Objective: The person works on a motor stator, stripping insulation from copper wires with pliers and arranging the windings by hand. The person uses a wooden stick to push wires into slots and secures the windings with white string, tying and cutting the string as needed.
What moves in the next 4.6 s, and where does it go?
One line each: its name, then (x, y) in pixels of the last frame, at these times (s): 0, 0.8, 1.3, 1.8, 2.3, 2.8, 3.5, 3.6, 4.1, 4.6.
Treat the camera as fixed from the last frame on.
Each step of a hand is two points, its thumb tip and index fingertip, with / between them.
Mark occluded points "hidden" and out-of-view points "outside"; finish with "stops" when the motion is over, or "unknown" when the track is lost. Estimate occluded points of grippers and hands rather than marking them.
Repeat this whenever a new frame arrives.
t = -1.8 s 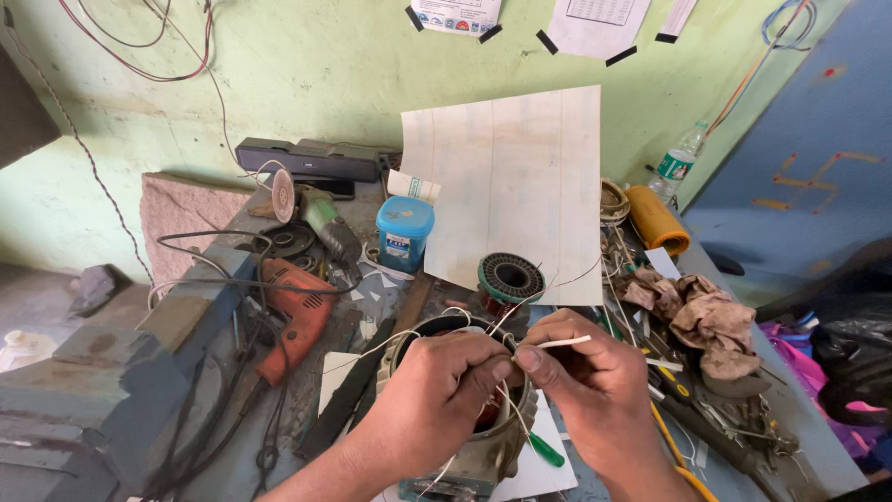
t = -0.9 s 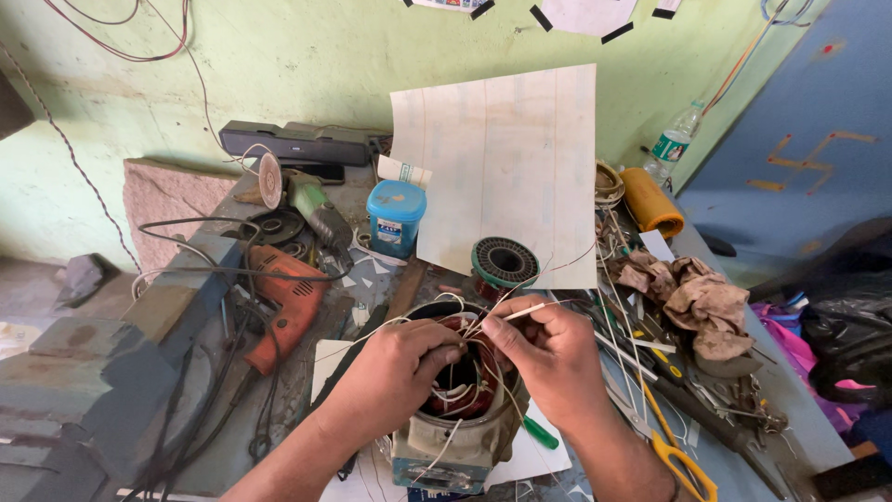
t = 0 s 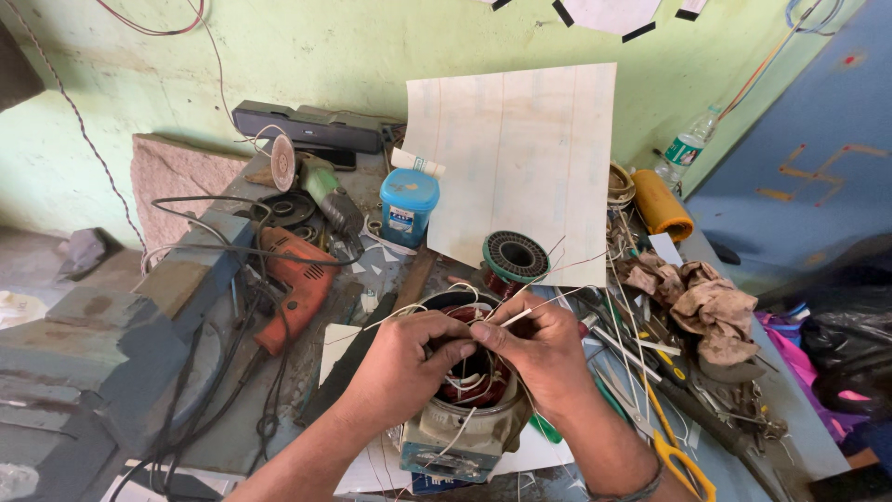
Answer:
white-sleeved copper lead wires: (510, 319) (499, 328) (499, 328) (504, 329) (497, 320) (491, 318) (498, 314) (512, 316) (516, 300) (510, 317)
left hand: (469, 348)/(467, 335) (468, 351)/(463, 333) (468, 353)/(464, 324) (470, 350)/(473, 338) (465, 355)/(467, 335) (450, 328)/(454, 323) (431, 316)/(439, 302) (429, 314)/(437, 307) (445, 307)/(447, 309) (439, 308)/(443, 311)
right hand: (480, 329)/(492, 329) (503, 332)/(498, 325) (494, 337)/(495, 330) (526, 318)/(516, 327) (517, 302)/(510, 314) (540, 356)/(518, 331) (509, 311)/(519, 300) (530, 336)/(549, 331) (479, 369)/(481, 338) (506, 356)/(504, 334)

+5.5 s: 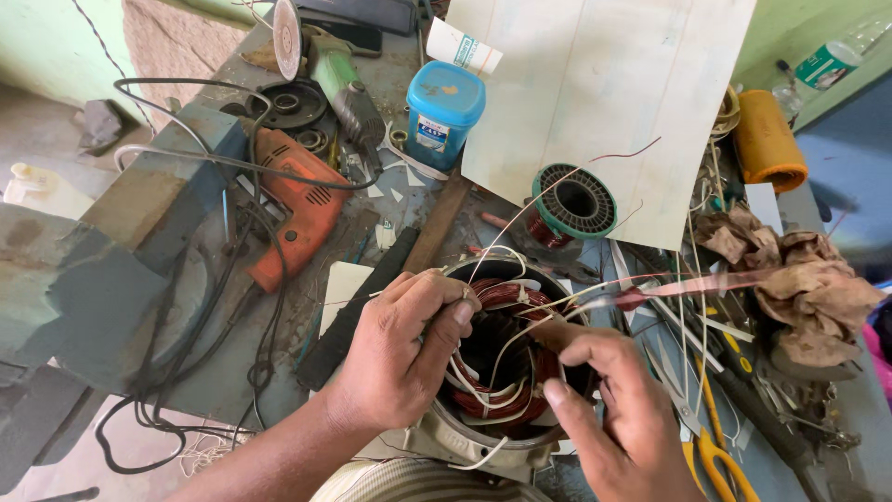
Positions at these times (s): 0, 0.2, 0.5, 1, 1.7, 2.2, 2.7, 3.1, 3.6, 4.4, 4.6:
white-sleeved copper lead wires: (544, 321) (544, 336) (546, 305) (564, 319) (564, 319) (561, 375) (565, 355) (566, 358) (572, 369) (544, 413) (540, 420)
left hand: (461, 306)/(468, 306) (460, 307)/(464, 307) (460, 308)/(465, 306) (458, 307)/(463, 307) (458, 308)/(462, 306) (492, 400)/(497, 385) (514, 394)/(521, 369) (521, 398)/(525, 375) (529, 403)/(531, 393) (512, 426)/(509, 419) (499, 438)/(505, 422)
right hand: (556, 388)/(564, 360) (524, 403)/(515, 369) (523, 394)/(508, 321) (514, 468)/(526, 409) (584, 370)/(576, 346) (546, 416)/(554, 403) (538, 385)/(544, 376) (541, 381)/(543, 372) (538, 387)/(539, 368) (561, 464)/(547, 423) (540, 449)/(539, 417)

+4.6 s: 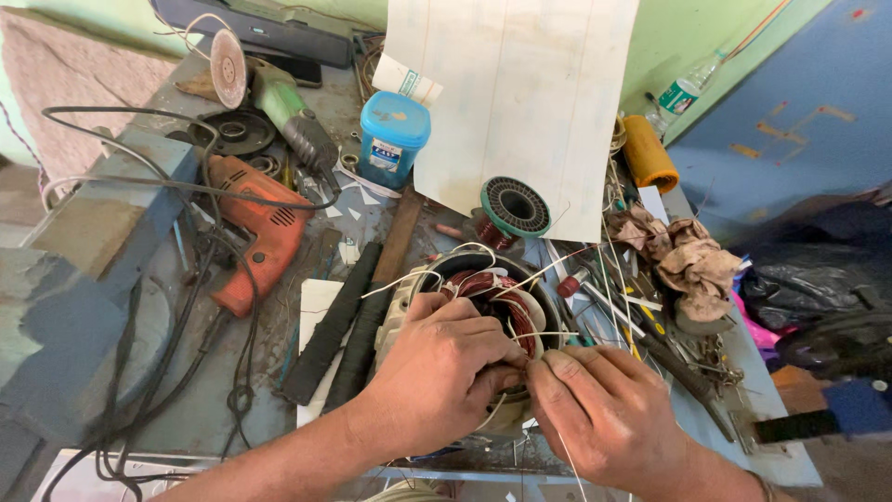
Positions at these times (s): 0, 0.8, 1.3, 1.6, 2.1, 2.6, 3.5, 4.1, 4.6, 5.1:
white-sleeved copper lead wires: (537, 365) (540, 371) (545, 361) (524, 366) (547, 364) (526, 362) (524, 369) (524, 379) stops
left hand: (511, 382)/(513, 368) (486, 391)/(497, 382) (504, 389)/(509, 378) (496, 397)/(503, 380) (493, 399)/(493, 389) (491, 400)/(500, 386) (501, 392)/(507, 381) (509, 389)/(514, 380) stops
right hand: (541, 386)/(540, 357) (498, 226)/(525, 224) (594, 364)/(608, 360) (554, 436)/(534, 406) (535, 352)/(533, 330) (554, 410)/(532, 369) (523, 383)/(529, 391) (537, 390)/(539, 382) (549, 407)/(545, 382) (548, 381)/(557, 390)

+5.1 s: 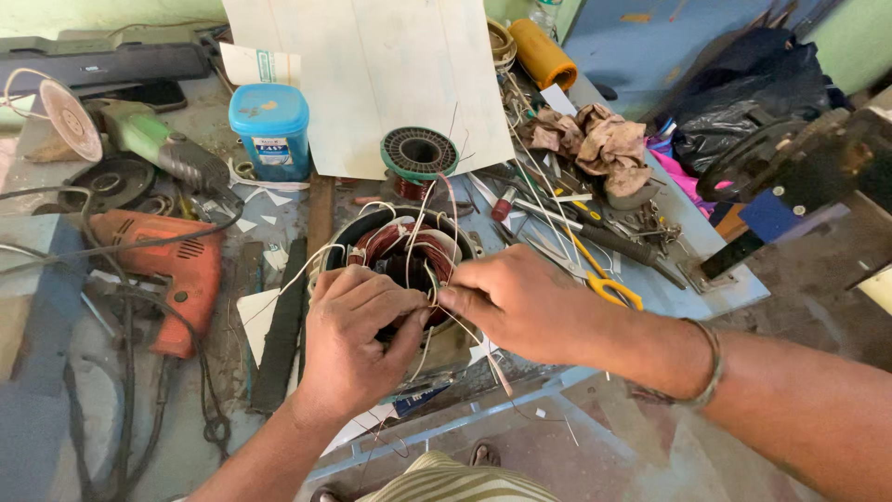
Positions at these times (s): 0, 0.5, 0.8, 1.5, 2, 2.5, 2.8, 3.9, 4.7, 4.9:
green-handled pliers: (528, 255) (528, 255) (528, 255) (528, 255) (528, 255) (528, 255) (528, 255) (520, 254) (565, 262) (563, 275)
white-sleeved copper lead wires: (439, 307) (441, 303) (437, 308) (446, 305) (447, 305) (442, 307) (445, 310) (467, 281) (465, 279) (463, 270)
left hand: (422, 315)/(423, 305) (422, 314)/(422, 303) (423, 314)/(424, 302) (424, 312)/(428, 299) (422, 316)/(427, 303) (423, 317)/(426, 305) (425, 315)/(427, 303) (443, 296)/(438, 290) (438, 297)/(431, 289) (432, 292)/(433, 285)
right hand: (451, 300)/(468, 304) (457, 302)/(473, 290) (435, 308)/(442, 297) (466, 302)/(465, 282) (463, 301)/(474, 292) (467, 309)/(476, 300) (445, 305)/(447, 296) (523, 271)/(537, 265) (585, 256)/(584, 265) (583, 280)/(576, 289)

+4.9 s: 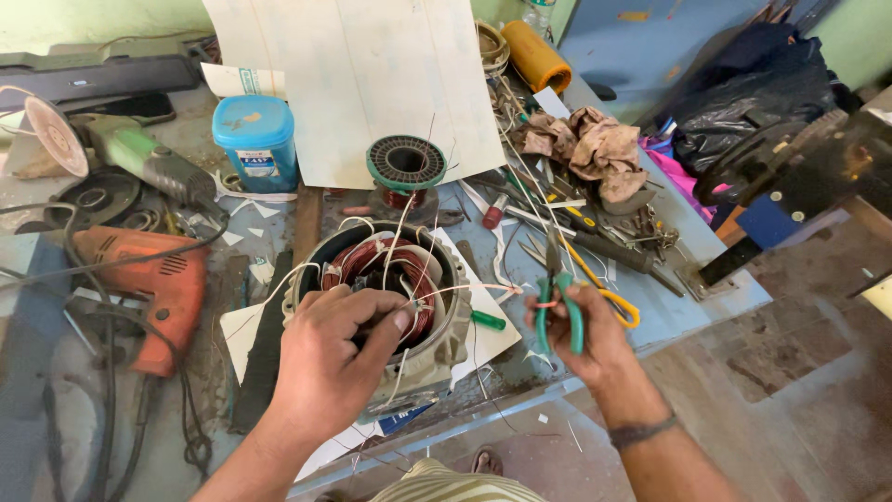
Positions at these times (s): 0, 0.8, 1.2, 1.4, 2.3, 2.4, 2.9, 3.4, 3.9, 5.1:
green-handled pliers: (553, 286) (465, 375) (447, 346) (519, 274) (487, 290) (485, 288) (487, 291) (501, 327) (468, 334) (446, 348)
white-sleeved copper lead wires: (433, 293) (424, 308) (422, 325) (409, 319) (409, 321) (407, 319) (409, 323) (411, 329) (411, 313) (404, 314)
left hand: (400, 317)/(402, 310) (411, 322)/(411, 318) (413, 335)/(410, 328) (409, 337)/(414, 311) (399, 335)/(404, 334) (400, 335)/(406, 337) (402, 338)/(410, 339) (412, 335)/(403, 333) (400, 321)/(398, 318) (403, 329)/(397, 328)
right hand: (570, 294)/(563, 303) (474, 414)/(495, 407) (458, 382)/(485, 384) (510, 294)/(510, 296) (541, 299)/(533, 297) (539, 288)/(532, 291) (536, 284)/(546, 293) (523, 355)/(545, 327) (471, 370)/(481, 373) (435, 384)/(468, 390)

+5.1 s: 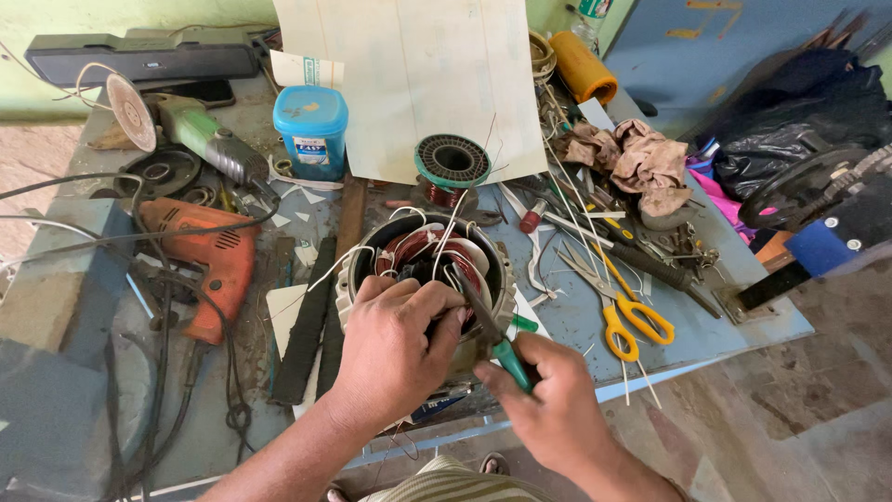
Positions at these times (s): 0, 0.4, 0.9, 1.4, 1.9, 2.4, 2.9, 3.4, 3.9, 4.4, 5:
green-handled pliers: (495, 337) (496, 333) (495, 332) (537, 321) (514, 350) (487, 349) (579, 300) (559, 313) (545, 298) (558, 330) (535, 306)
left hand: (459, 314)/(453, 312) (462, 312)/(455, 311) (460, 313)/(456, 313) (459, 316)/(460, 307) (460, 317)/(461, 311) (455, 318)/(449, 314) (455, 317)/(458, 307) (454, 318)/(452, 309) (456, 320)/(459, 311) (459, 318)/(454, 314) (442, 301)/(457, 281)
right hand: (480, 371)/(511, 381) (486, 365)/(491, 375) (483, 362)/(505, 380) (536, 343)/(530, 343) (513, 373)/(526, 388) (465, 386)/(500, 389) (565, 308)/(558, 310) (553, 341)/(575, 339) (583, 305)/(583, 304) (578, 371)/(619, 351) (538, 276)/(546, 271)

